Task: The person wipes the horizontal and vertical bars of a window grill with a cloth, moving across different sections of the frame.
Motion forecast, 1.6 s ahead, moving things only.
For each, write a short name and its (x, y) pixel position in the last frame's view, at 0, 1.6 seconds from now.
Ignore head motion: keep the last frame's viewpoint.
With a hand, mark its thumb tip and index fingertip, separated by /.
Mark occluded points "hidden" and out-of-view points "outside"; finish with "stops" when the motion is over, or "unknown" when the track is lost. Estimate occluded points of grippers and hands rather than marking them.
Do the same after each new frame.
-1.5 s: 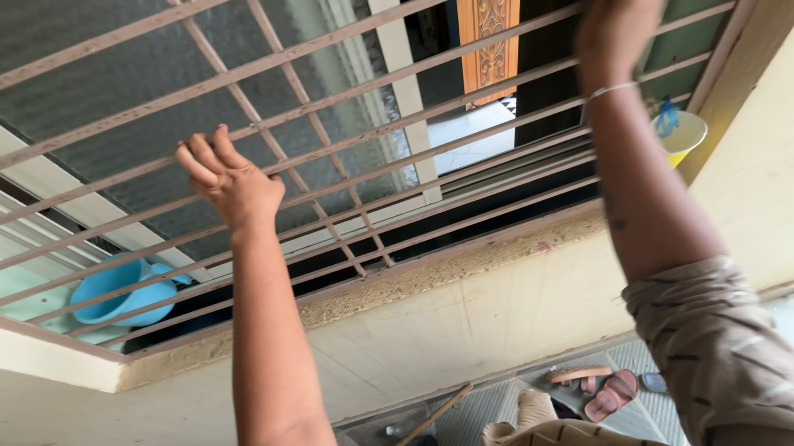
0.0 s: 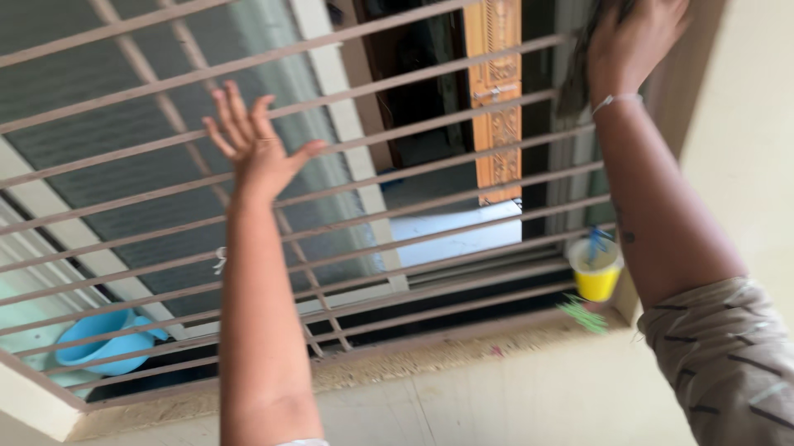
left hand: (326, 145)/(260, 96) (314, 158)/(268, 127)

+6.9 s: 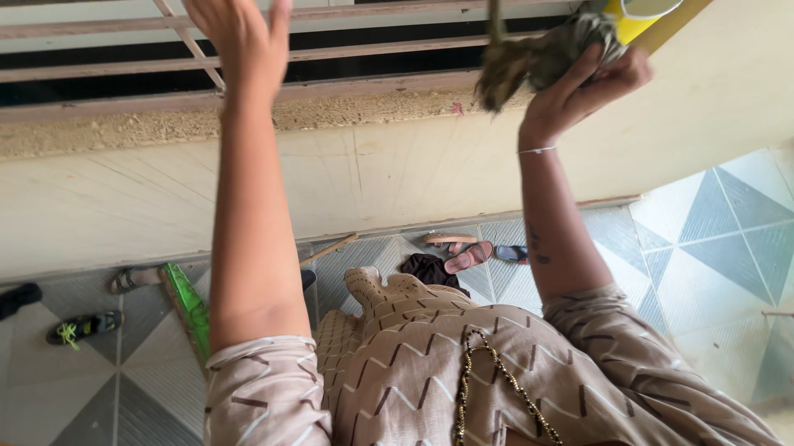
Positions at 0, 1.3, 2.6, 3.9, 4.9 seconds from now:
crumpled grey-green cloth: (552, 56) (303, 76) hidden (460, 74) hidden
right hand: (609, 47)/(626, 50) (323, 107)/(306, 68) (463, 53)/(478, 56) (465, 113)/(454, 91) unknown

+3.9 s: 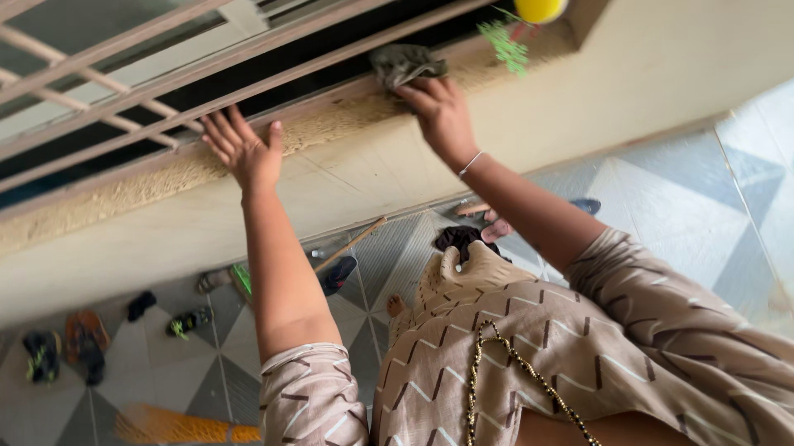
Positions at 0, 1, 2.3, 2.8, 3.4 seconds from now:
crumpled grey-green cloth: (407, 66) hidden (78, 227) (102, 185) outside
left hand: (278, 124)/(229, 105) (272, 150)/(230, 129) (70, 250)/(62, 239) (11, 244)/outside (60, 208)/outside

